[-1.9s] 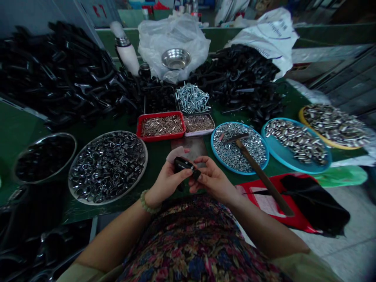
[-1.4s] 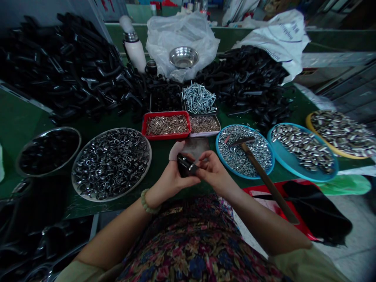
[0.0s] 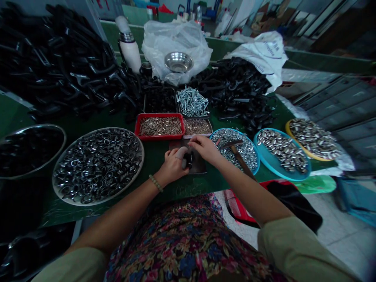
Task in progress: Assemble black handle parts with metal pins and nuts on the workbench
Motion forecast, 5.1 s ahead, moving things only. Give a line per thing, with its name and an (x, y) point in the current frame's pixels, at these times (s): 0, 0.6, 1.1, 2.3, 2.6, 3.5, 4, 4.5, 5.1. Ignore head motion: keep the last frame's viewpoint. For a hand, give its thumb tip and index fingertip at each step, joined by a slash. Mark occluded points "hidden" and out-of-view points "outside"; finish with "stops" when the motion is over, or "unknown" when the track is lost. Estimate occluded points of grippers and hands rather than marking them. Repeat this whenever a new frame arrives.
wooden-handled hammer: (242, 163) (242, 163) (232, 158) (278, 171) stops
black lever handle: (188, 157) (188, 160) (189, 159) (194, 150) (192, 154) (187, 151) (184, 146) (194, 148) (189, 145)
shiny metal cap: hidden hidden hidden hidden (235, 142) (192, 148) (194, 144) (197, 148) (189, 146)
left hand: (187, 166)/(188, 150) (187, 166)/(188, 150) (189, 166)/(188, 150) (201, 146)/(191, 134) (199, 143)/(191, 138) (196, 156)/(188, 136) (196, 150)/(190, 129) (205, 154)/(205, 144) (199, 148)/(196, 142)
right hand: (188, 140)/(188, 142) (193, 154)/(194, 153) (225, 156)/(222, 150) (279, 135)/(282, 135) (244, 141)/(242, 139) (198, 150)/(196, 146) (206, 146)/(203, 143) (203, 151)/(198, 150) (232, 113)/(233, 114)

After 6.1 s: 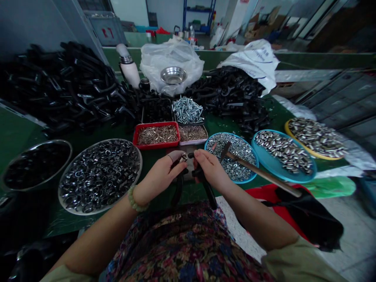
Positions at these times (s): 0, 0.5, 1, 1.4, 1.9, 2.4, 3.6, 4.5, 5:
wooden-handled hammer: (256, 170) (256, 170) (256, 170) (256, 170) (256, 170) (256, 170) (256, 170) (259, 172) (210, 169)
black lever handle: (178, 186) (181, 189) (178, 177) (176, 170) (176, 170) (176, 170) (183, 170) stops
black curved handle with ring head: (205, 183) (206, 190) (177, 157) (177, 157) (177, 157) (177, 157) (189, 158) (185, 158) (182, 157)
shiny metal cap: (184, 157) (185, 161) (187, 163) (189, 164) (189, 164) (189, 164) hidden (189, 164) (189, 164)
left hand: (186, 163)/(188, 158) (190, 164)/(190, 161) (179, 173)/(186, 167) (162, 131)/(164, 130) (159, 124)/(160, 117) (177, 161)/(180, 147) (179, 159)/(187, 153) (178, 172)/(181, 162) (177, 172)/(182, 162)
right hand: (194, 151)/(196, 164) (190, 153)/(192, 166) (171, 133)/(171, 135) (172, 131)/(170, 130) (174, 135)/(173, 135) (170, 136)/(169, 135) (191, 160)/(193, 160) (228, 157)/(228, 150) (202, 162)/(199, 160)

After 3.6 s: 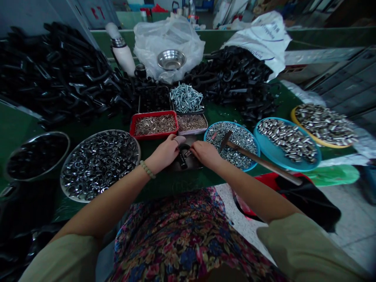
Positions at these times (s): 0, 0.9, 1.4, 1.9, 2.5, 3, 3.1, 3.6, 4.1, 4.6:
wooden-handled hammer: (256, 158) (259, 161) (207, 158) (215, 151) (231, 134) stops
black lever handle: (182, 160) (181, 161) (180, 161) (181, 160) (173, 154) (173, 156) (173, 156) (173, 156) (174, 154) (175, 152)
black curved handle with ring head: (186, 147) (182, 147) (180, 147) (182, 148) (185, 160) stops
shiny metal cap: hidden (188, 154) (188, 154) (189, 154) (181, 148) stops
left hand: (177, 149)/(186, 143) (176, 162)/(180, 152) (175, 162)/(181, 152) (175, 162)/(180, 151) (172, 156)/(170, 158) (190, 118)/(190, 121) (189, 117)/(189, 120) (174, 138)/(176, 135) (176, 152)/(180, 151) (179, 154)/(178, 154)
right hand: (190, 150)/(192, 150) (228, 147)/(229, 139) (200, 152)/(197, 150) (209, 147)/(207, 143) (192, 124)/(193, 122) (194, 120)/(193, 120) (194, 118)/(193, 118) (185, 143)/(184, 144) (185, 146)/(184, 146) (207, 144)/(204, 138)

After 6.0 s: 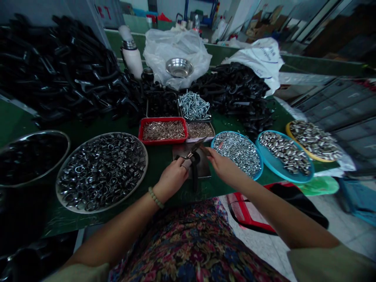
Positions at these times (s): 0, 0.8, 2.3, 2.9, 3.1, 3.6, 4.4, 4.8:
wooden-handled hammer: (210, 155) (228, 161) (229, 171) (208, 169) (223, 172) (266, 180) stops
black lever handle: (183, 160) (185, 165) (191, 159) (183, 161) (183, 165) (183, 165) (202, 170) (205, 171)
black curved handle with ring head: (194, 169) (199, 169) (200, 171) (196, 175) (193, 173) (195, 173) (221, 180) (229, 180)
shiny metal cap: hidden (192, 155) (193, 155) (191, 154) (190, 156) (190, 156) (203, 153) (207, 154)
left hand: (186, 171)/(190, 165) (199, 126)/(198, 129) (192, 168)/(193, 165) (182, 184)/(187, 174) (131, 165)/(134, 153) (57, 151)/(54, 147) (64, 148)/(52, 151) (55, 139)/(48, 140)
right hand: (210, 158)/(204, 147) (226, 163)/(222, 150) (224, 170)/(219, 160) (210, 175)/(204, 164) unknown

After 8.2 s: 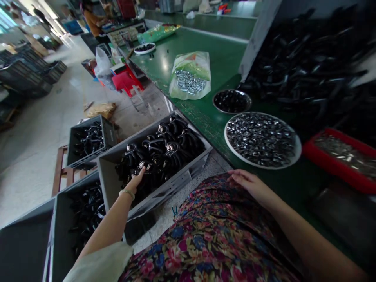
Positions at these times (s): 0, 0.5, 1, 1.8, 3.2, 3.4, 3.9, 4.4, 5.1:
silver screw: hidden hidden hidden outside outside outside outside outside (364, 214)
small black plastic fitting: hidden hidden hidden hidden hidden outside outside outside (364, 226)
right hand: (232, 175)/(228, 173) (325, 198)/(308, 189) outside outside outside outside outside outside (373, 230)/(362, 218)

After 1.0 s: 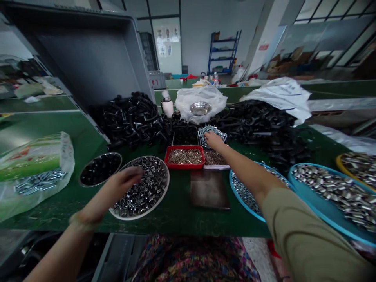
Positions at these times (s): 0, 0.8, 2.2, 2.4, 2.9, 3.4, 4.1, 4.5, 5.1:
silver screw: hidden (213, 142) (220, 170) (222, 171) (213, 183) (204, 196) (193, 196) (194, 202) (276, 209)
small black plastic fitting: hidden hidden hidden (188, 139) (205, 180) (200, 199) (197, 205) (198, 211) (286, 214)
left hand: (153, 168)/(155, 163) (190, 143)/(191, 141) (191, 145)/(190, 143) (190, 143)/(190, 140) (205, 180)/(205, 176) (201, 204)/(199, 195) (144, 189)/(147, 188) (189, 196)/(185, 184) (251, 195)/(255, 198)
right hand: (207, 139)/(205, 138) (213, 143)/(211, 142) (221, 173)/(220, 169) (224, 174)/(223, 171) (212, 184)/(211, 182) (205, 198)/(205, 191) (199, 204)/(195, 199) (205, 219)/(193, 211) (283, 217)/(281, 207)

